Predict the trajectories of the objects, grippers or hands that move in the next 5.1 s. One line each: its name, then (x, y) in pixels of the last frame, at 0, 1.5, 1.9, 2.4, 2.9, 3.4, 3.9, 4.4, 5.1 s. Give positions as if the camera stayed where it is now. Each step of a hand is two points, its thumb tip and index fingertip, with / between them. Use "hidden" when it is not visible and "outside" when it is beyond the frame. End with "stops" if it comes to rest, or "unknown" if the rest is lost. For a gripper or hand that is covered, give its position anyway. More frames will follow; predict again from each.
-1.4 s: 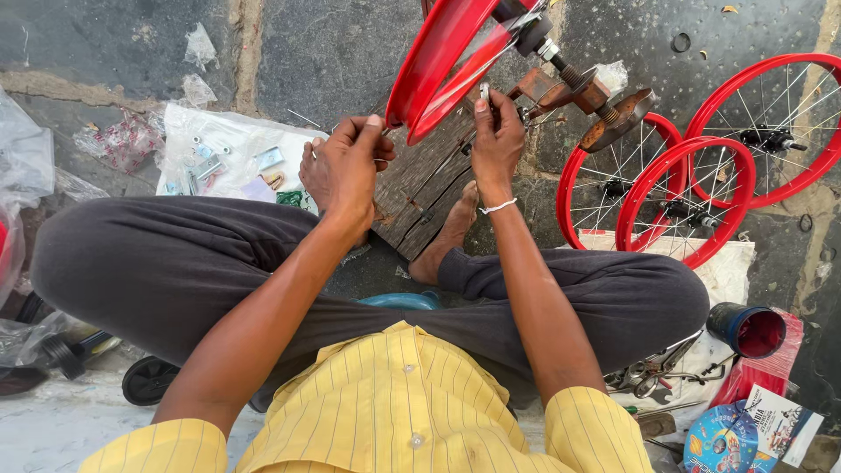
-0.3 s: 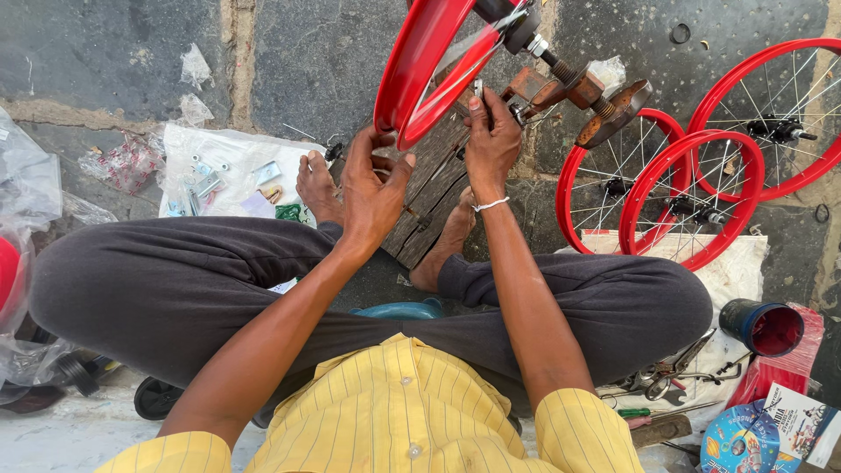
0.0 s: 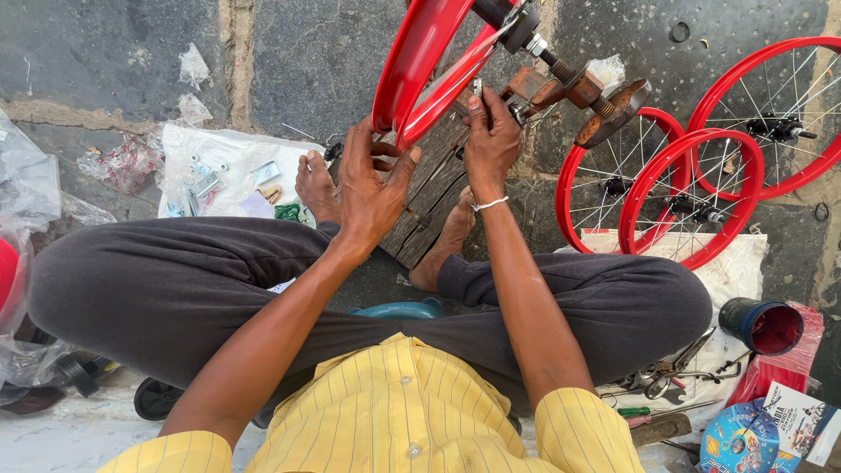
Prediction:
red spoked bicycle wheel: (453, 33) (456, 30) (453, 33) (454, 34) (454, 29) (502, 11) (524, 11) (503, 33) (427, 33)
small round silver spoke wrench: (477, 88) (480, 88) (479, 89) (479, 90) (473, 100) (461, 70) (466, 48) (467, 77) (468, 99)
left hand: (419, 153)/(389, 110) (422, 159)/(390, 128) (421, 135)/(389, 104) (420, 130)/(389, 94) (416, 148)/(391, 132) (403, 88)/(408, 98) (434, 43)/(424, 28) (448, 13)/outside (310, 83)/(339, 95)
right hand: (473, 100)/(481, 90) (472, 101)/(482, 91) (473, 103)/(484, 92) (474, 102)/(483, 92) (469, 110)/(470, 104) (448, 93)/(473, 50) (432, 53)/outside (446, 53)/(463, 25) (478, 122)/(475, 100)

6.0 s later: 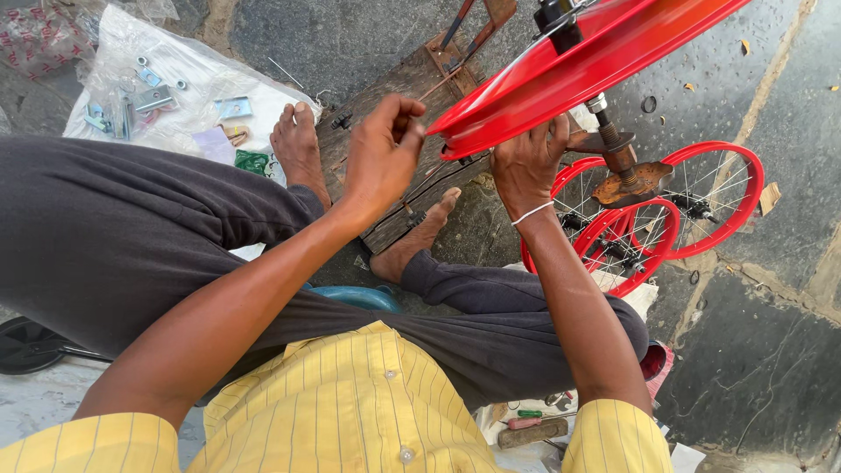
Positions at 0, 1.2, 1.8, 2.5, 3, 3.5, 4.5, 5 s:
red spoked bicycle wheel: (578, 63) (585, 55) (572, 58) (564, 52) (627, 10) (618, 6) (552, 39) (552, 39)
small round silver spoke wrench: hidden hidden hidden (504, 118) (595, 73) (560, 111) (516, 159) (509, 87)
left hand: (421, 123)/(421, 113) (506, 149)/(486, 91) (472, 152)/(455, 102) (468, 156)/(450, 119) (568, 57)/(543, 57) (580, 40)/(558, 21) (349, 38)/(381, 59) (381, 48)/(394, 68)
right hand: (509, 123)/(517, 108) (505, 125)/(517, 99) (511, 125)/(517, 106) (486, 136)/(498, 121) (571, 70)/(612, 35) (543, 62)/(584, 23) (505, 175)/(518, 164) (509, 107)/(514, 95)

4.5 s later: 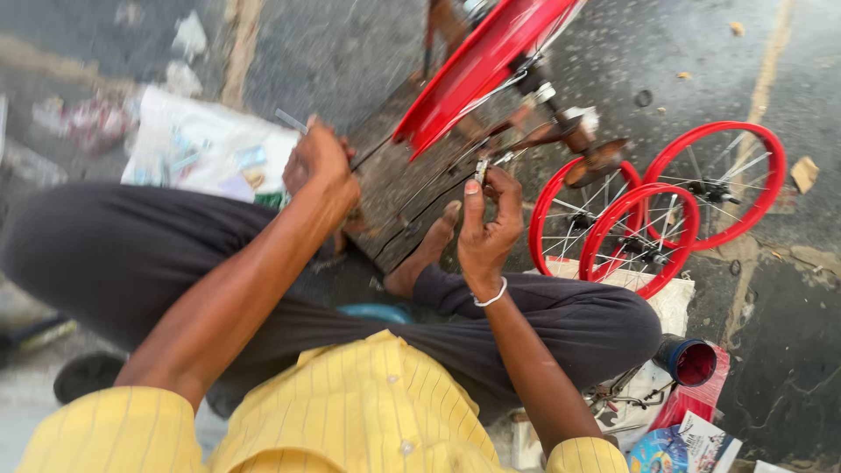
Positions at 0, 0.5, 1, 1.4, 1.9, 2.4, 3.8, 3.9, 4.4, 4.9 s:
red spoked bicycle wheel: (493, 53) (493, 53) (493, 53) (487, 71) (474, 60) (482, 66) (533, 12) (539, 9) (544, 23) (534, 9)
small round silver spoke wrench: (481, 171) (478, 113) hidden hidden hidden hidden hidden hidden hidden hidden
left hand: (324, 98)/(357, 110) (352, 101)/(367, 116) (390, 131)/(396, 144) (423, 162)/(405, 124) (439, 127)/(413, 86) (433, 146)/(408, 102) (493, 92)/(471, 20) (493, 98)/(461, 13) (519, 102)/(510, 25) (514, 89)/outside
right hand: (473, 186)/(484, 175) (481, 130)/(484, 119) (486, 126)/(490, 116) (486, 127)/(488, 118) (480, 135)/(486, 114) (484, 131)/(491, 115) (457, 63)/outside (456, 49)/(490, 1) (486, 75)/(513, 35) (497, 67)/(521, 21)

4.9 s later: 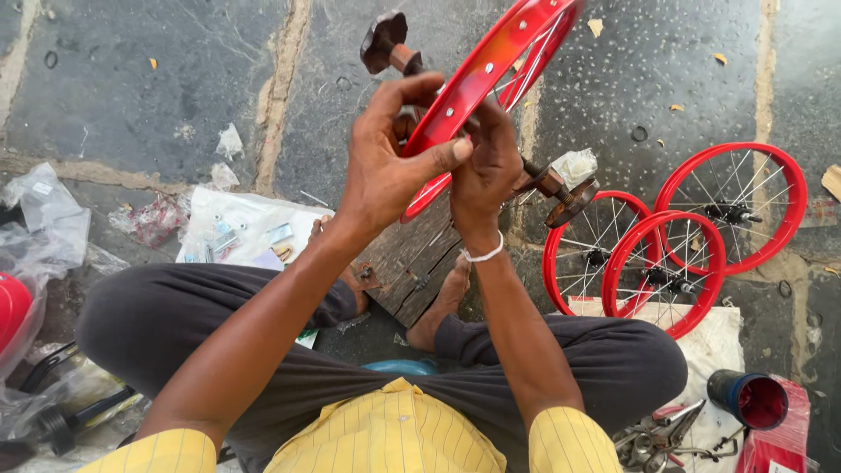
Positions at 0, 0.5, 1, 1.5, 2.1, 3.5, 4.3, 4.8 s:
red spoked bicycle wheel: (481, 81) (477, 80) (446, 110) (446, 110) (446, 110) (462, 112) (431, 102) (456, 108)
small round silver spoke wrench: hidden hidden (498, 199) (446, 249) (444, 232) hidden hidden hidden
left hand: (468, 146)/(439, 80) (466, 134)/(448, 65) (335, 171)/(360, 174) (373, 196)/(366, 168) (415, 126)/(415, 117) (405, 203)/(402, 195) (431, 156)/(394, 114) (439, 181)/(414, 152)
right hand: (457, 129)/(476, 91) (447, 134)/(464, 99) (494, 217)/(496, 207) (441, 251)/(455, 253) (439, 239)/(449, 236) (484, 170)/(487, 157) stops

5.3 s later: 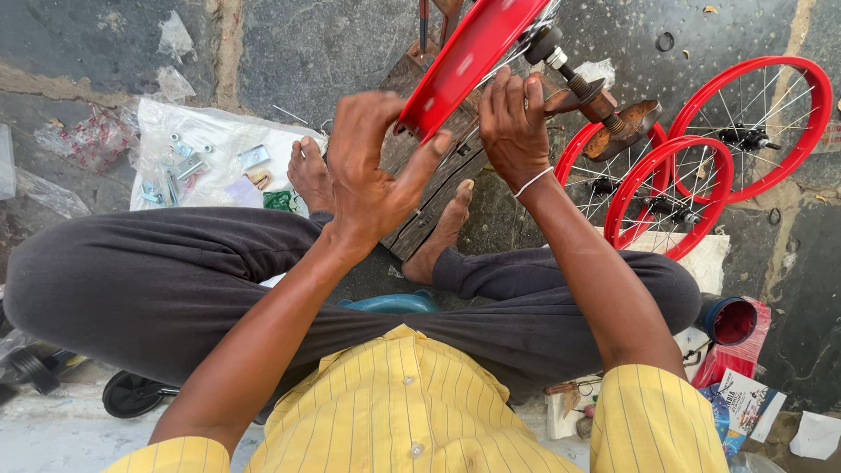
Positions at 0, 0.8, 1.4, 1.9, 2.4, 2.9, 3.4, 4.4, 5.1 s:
red spoked bicycle wheel: (489, 33) (496, 26) outside outside outside outside outside outside outside
small round silver spoke wrench: hidden (487, 86) hidden hidden hidden hidden (529, 167) (460, 159) (428, 167)
left hand: (444, 139)/(415, 105) (431, 149)/(412, 120) (497, 71)/outside (504, 65)/outside (519, 71)/outside (533, 48)/outside (426, 32)/(420, 12) (480, 35)/(438, 46) (478, 30)/(440, 41)
right hand: (495, 100)/(500, 82) (488, 105)/(490, 90) (495, 34)/outside (468, 14)/outside (497, 30)/outside (502, 26)/outside (519, 190)/(525, 181) (444, 164)/(460, 164) (406, 142)/(434, 160)

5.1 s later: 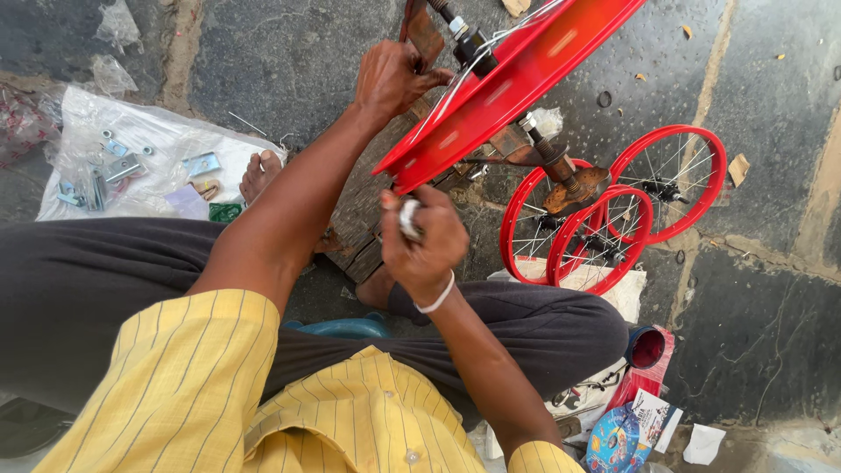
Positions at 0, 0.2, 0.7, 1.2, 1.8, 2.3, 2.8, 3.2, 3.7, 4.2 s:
red spoked bicycle wheel: (510, 85) (508, 85) (509, 84) (487, 58) (507, 66) (521, 64) (471, 55) (475, 55) (471, 54) (529, 62)
small round silver spoke wrench: (410, 219) (450, 220) (405, 201) (483, 167) (452, 124) (510, 106) (430, 189) (408, 212) (441, 173) (478, 146)
left hand: (453, 76)/(415, 79) (451, 77)/(415, 79) (451, 71)/(413, 76) (409, 101)/(410, 98) (435, 112)/(427, 114) (497, 109)/(489, 65) (284, 79)/(325, 95) (399, 186)/(384, 134) (387, 181)/(378, 138) (393, 186)/(386, 143)
right hand: (390, 194)/(416, 214) (413, 205)/(441, 228) (387, 184)/(409, 190) (464, 179)/(472, 172) (441, 146)/(457, 103) (503, 128)/(517, 115) (424, 230)/(434, 221) (406, 217)/(416, 209) (438, 181)/(445, 186) (470, 163)/(481, 146)

